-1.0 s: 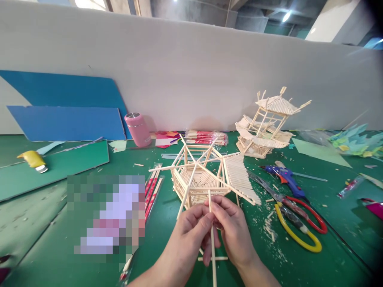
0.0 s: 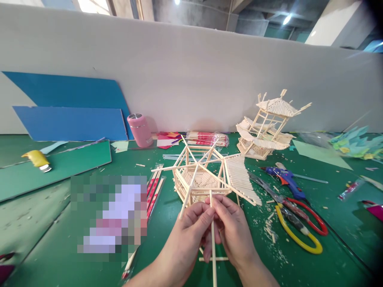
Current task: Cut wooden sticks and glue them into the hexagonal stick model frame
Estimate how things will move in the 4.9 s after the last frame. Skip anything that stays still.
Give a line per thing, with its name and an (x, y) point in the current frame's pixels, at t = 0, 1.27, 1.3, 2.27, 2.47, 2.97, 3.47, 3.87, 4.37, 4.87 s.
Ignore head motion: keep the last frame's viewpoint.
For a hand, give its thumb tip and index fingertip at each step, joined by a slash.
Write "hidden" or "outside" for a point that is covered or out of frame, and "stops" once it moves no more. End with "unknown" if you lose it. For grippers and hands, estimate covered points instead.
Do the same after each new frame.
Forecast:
long wooden stick: (213, 238) (212, 237) (213, 237) (320, 249) (309, 198) (278, 172) (274, 174) (268, 174) (265, 175) (263, 175)
left hand: (216, 206)/(221, 220) (215, 205)/(223, 216) (215, 205)/(223, 216) (266, 217)/(268, 223) (266, 215)/(261, 201) (242, 197)/(247, 184) (238, 191)/(237, 178) (241, 190)/(235, 178) (242, 188)/(233, 176) (247, 188)/(231, 172)

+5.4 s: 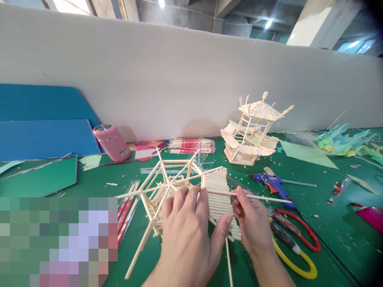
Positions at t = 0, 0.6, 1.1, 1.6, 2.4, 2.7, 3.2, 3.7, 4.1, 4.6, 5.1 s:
long wooden stick: (247, 196) (244, 198) (244, 197) (235, 195) stops
right hand: (237, 189)/(231, 194) (235, 191)/(233, 201) (248, 207)/(250, 219) (238, 199)/(230, 192) (236, 198)/(230, 194) (237, 199)/(230, 196) stops

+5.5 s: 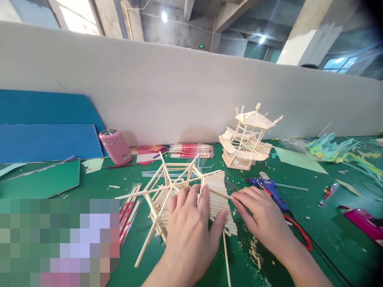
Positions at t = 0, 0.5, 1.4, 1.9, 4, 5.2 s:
long wooden stick: (232, 199) (287, 282) outside outside outside outside
scissors with red and yellow handles: (287, 222) (287, 222) (287, 222) (275, 228) hidden hidden
left hand: (220, 208)/(210, 190) outside outside outside outside outside
right hand: (235, 201)/(231, 202) (286, 283)/(273, 276) outside (284, 281)/(277, 254) unknown

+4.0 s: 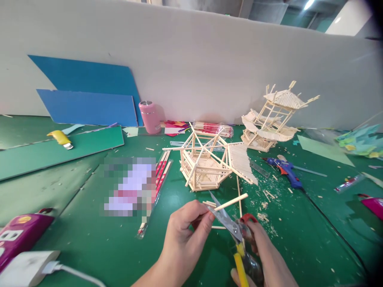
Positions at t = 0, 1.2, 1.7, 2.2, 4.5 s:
long wooden stick: (208, 214) (207, 232) (212, 213) (211, 212) (210, 221)
left hand: (212, 215)/(218, 224) (210, 234)/(215, 251) (220, 213)/(225, 226) (218, 211)/(223, 224) (221, 218)/(220, 235)

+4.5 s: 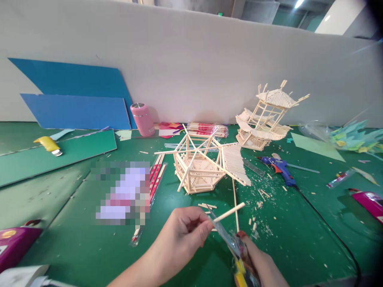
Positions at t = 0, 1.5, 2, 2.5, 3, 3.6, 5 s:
long wooden stick: (203, 226) (201, 225) (201, 225) (201, 228) (192, 231) (190, 231) (177, 229)
scissors with red and yellow handles: hidden (239, 257) (239, 257) (239, 257) (272, 222) (271, 215) (271, 215)
left hand: (214, 223)/(213, 241) (211, 222)/(209, 240) (212, 223)/(210, 236) (212, 223)/(211, 237) (200, 225)/(199, 244) (205, 232)/(208, 242) (204, 228)/(208, 232)

